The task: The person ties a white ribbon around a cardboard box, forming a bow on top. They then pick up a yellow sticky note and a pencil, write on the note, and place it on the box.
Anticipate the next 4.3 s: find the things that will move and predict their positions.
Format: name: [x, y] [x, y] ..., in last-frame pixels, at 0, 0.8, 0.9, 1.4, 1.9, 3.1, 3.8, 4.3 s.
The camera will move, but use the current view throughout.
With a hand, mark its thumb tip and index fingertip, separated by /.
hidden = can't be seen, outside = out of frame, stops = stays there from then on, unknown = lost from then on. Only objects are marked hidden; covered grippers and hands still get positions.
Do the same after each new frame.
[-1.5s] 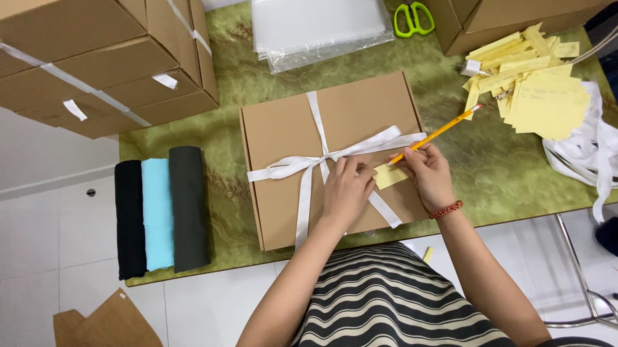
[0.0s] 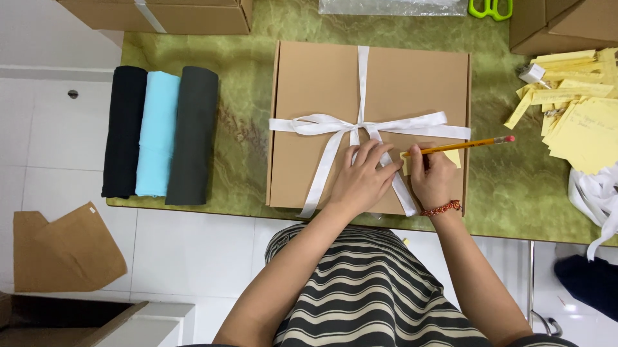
yellow pencil with pink eraser: [458, 146] [468, 148] [468, 148] [466, 150] [467, 148] [493, 142] [463, 149] [469, 150]
right hand: [414, 146]/[411, 151] [420, 146]/[414, 153] [421, 145]/[412, 152] [420, 146]/[413, 156] [420, 144]/[415, 154] [440, 139]/[430, 152] [422, 147]/[421, 162] [426, 147]/[425, 161]

